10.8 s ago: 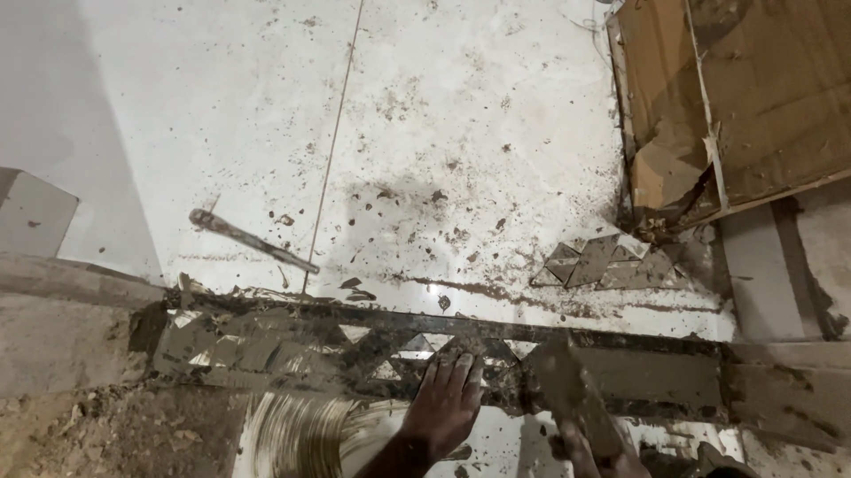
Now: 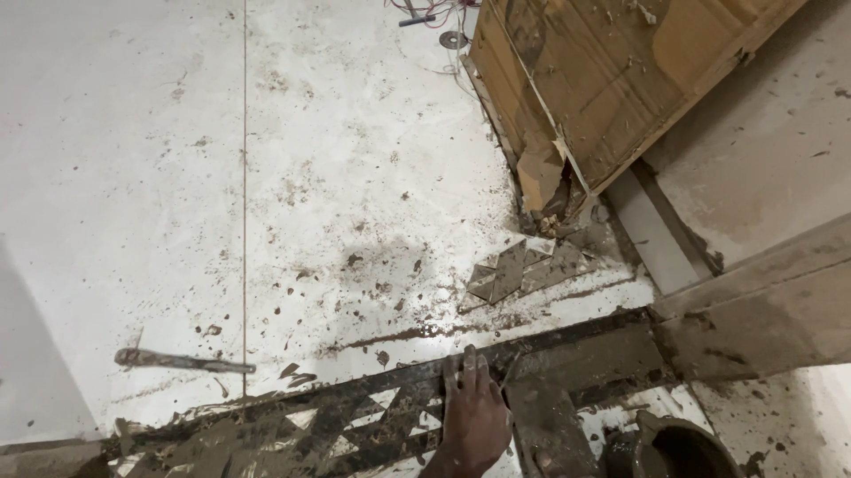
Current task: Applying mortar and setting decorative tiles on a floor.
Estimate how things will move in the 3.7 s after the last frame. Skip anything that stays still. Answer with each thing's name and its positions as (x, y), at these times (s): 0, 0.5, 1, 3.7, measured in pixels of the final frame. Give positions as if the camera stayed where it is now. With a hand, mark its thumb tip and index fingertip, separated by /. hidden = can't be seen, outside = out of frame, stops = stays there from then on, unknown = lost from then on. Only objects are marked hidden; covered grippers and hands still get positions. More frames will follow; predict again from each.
left hand: (515, 415)/(498, 371) (490, 413)/(483, 396) (493, 387)/(479, 377) outside/(603, 451)

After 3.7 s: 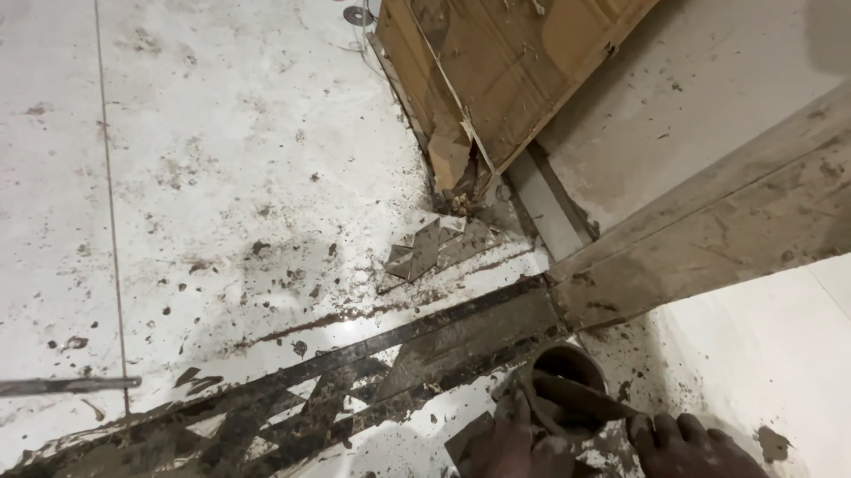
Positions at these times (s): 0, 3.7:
left hand: (558, 453)/(517, 402) (389, 449)/(358, 425)

